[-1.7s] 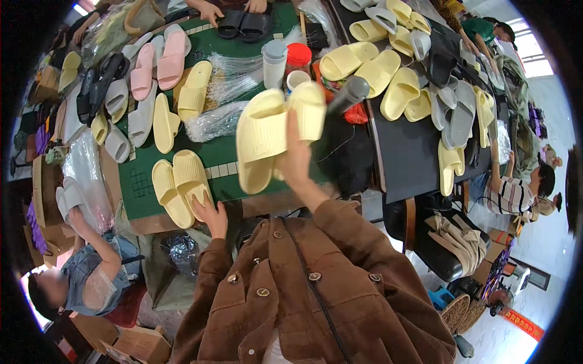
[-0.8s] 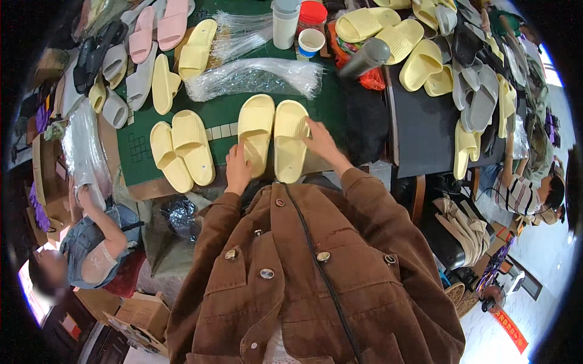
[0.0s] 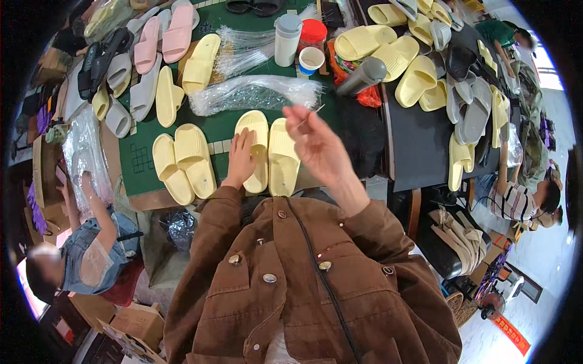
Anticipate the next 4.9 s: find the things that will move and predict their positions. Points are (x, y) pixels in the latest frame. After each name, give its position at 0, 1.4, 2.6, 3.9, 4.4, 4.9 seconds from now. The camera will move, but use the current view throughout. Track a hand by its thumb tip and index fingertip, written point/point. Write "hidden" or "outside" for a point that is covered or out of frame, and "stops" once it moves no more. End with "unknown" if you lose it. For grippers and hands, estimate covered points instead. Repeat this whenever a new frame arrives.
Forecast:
clear plastic tie: (310, 115) (281, 167) (278, 179) (278, 159) (272, 131) (270, 129)
left hand: (250, 156)/(253, 132) (268, 181)/(272, 165) (258, 181)/(259, 181) (281, 157)/(271, 157) (280, 162)/(272, 158) (283, 167)/(271, 160)
right hand: (316, 116)/(294, 109) (302, 153)/(295, 151) (292, 158)/(293, 166) (291, 155)/(288, 152) (272, 127)/(268, 122) (270, 126)/(271, 122)

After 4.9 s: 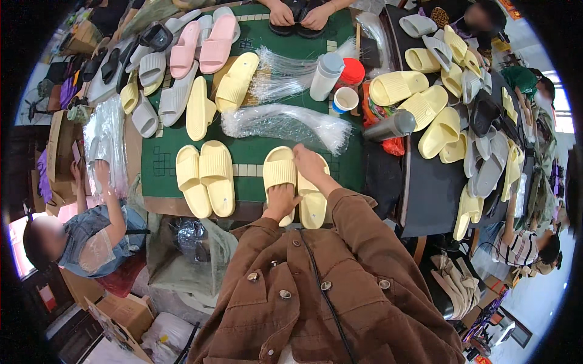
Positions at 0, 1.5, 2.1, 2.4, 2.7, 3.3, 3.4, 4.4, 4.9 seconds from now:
pair of yellow slippers: (296, 184) (235, 173) (215, 175) (217, 176) (217, 175) (219, 172) (218, 174) (206, 175) (206, 175)
pair of yellow slippers: (445, 137) (445, 137) (445, 147) (439, 203) (431, 201) (431, 204) (415, 214) (283, 171) (286, 177)
left hand: (301, 198)/(290, 189) (235, 176)/(224, 174) (220, 198)/(205, 185) (228, 196)/(215, 183) (228, 195)/(215, 183) (238, 199)/(225, 182) (245, 203)/(235, 182) (263, 190)/(255, 169) unknown
right hand: (295, 158)/(296, 153) (451, 180)/(451, 179) (451, 153)/(449, 156) (446, 210)/(445, 211) (435, 209)/(437, 205) (436, 210)/(442, 202) (423, 214)/(430, 207) (332, 170)/(329, 157) (411, 105)/(405, 88)

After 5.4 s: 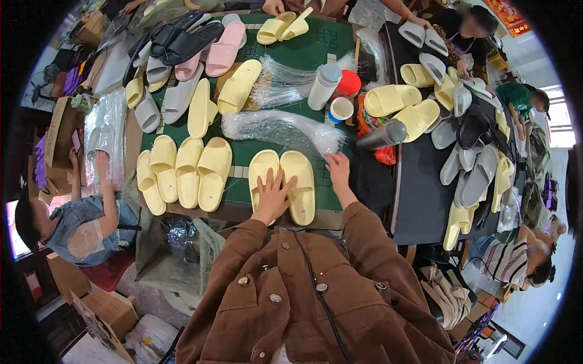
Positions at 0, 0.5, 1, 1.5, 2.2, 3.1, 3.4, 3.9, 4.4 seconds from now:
clear plastic tie: (324, 156) (335, 156) (307, 189) (305, 195) (287, 199) (287, 201) (287, 204) (286, 198) (286, 191)
left hand: (287, 201)/(296, 177) (289, 202)/(297, 178) (292, 183)/(300, 184) (275, 193)/(283, 195) (289, 211)/(291, 218) (286, 208)/(286, 203) (285, 213)/(287, 210) (271, 206)/(269, 197) (294, 204)/(278, 185)
right hand: (330, 157)/(327, 155) (338, 156)/(335, 155) (323, 193)/(322, 190) (341, 187)/(337, 186) (291, 190)/(288, 190) (294, 198)/(290, 202) (294, 201)/(288, 203) (306, 201)/(304, 197) (294, 199)/(297, 185)

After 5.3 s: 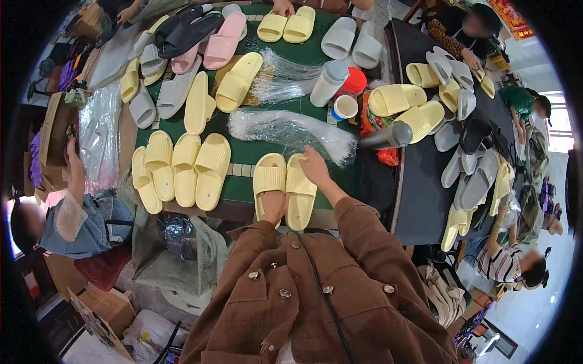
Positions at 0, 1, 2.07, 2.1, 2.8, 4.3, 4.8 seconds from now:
pair of yellow slippers: (285, 188) (285, 189) (285, 189) (285, 189) (285, 189) (258, 184) (256, 183)
pair of yellow slippers: (457, 224) (457, 224) (457, 224) (457, 224) (457, 224) (413, 214) (411, 213)
clear plastic tie: (295, 164) (282, 166) (287, 169) (287, 169) (286, 169) hidden hidden
left hand: (289, 192)/(278, 188) (279, 179)/(277, 171) (281, 175)/(281, 174) (281, 175)/(281, 174) (283, 173)/(284, 170) (248, 185)/(262, 168) (253, 186)/(266, 169)
right hand: (300, 158)/(302, 148) (287, 165)/(285, 162) (294, 169)/(291, 166) (293, 169)/(291, 166) (289, 170)/(290, 166) (397, 219)/(397, 218) (415, 226)/(422, 227)

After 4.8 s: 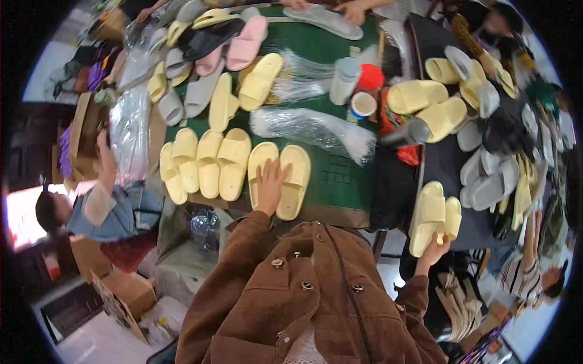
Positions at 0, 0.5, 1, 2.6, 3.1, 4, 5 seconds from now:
pair of yellow slippers: (279, 178) (283, 177) (279, 182) (193, 168) stops
pair of yellow slippers: (434, 217) (436, 217) (400, 217) (311, 181) stops
clear plastic tie: hidden hidden hidden (407, 186) (366, 156) (329, 176) (311, 189)
left hand: (276, 181)/(289, 165) (281, 180)/(258, 172) (274, 186)/(258, 171) (312, 191)/(324, 172) (312, 195)/(325, 176) (312, 167)/(317, 161) (304, 194)/(302, 183)
right hand: (436, 231)/(444, 233) (443, 218)/(444, 221) (404, 222)/(415, 213) (471, 198)/(477, 183) (364, 157)/(365, 156) (339, 187)/(340, 187) (322, 202)/(323, 188)

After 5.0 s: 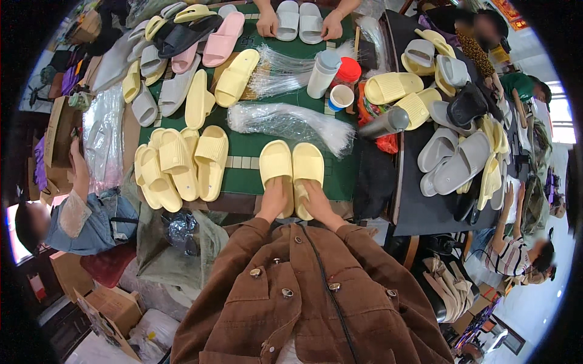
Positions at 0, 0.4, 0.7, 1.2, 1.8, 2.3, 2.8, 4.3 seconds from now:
clear plastic tie: (291, 183) (293, 183) (307, 154) (291, 153) (295, 157) (295, 161) (297, 165) (301, 165)
left hand: (284, 189)/(281, 177) (298, 186)/(286, 182) (300, 184)/(287, 187) (298, 191)/(288, 190) (296, 193)/(289, 187) (296, 167)/(297, 161) (294, 166)/(292, 163) (298, 166)/(297, 165)
right hand: (303, 196)/(304, 181) (304, 195)/(300, 183) (319, 150)/(317, 141) (292, 154)/(292, 146) (297, 151)/(295, 151) (299, 165)/(297, 162) (303, 166)/(302, 165) (306, 166)/(303, 163)

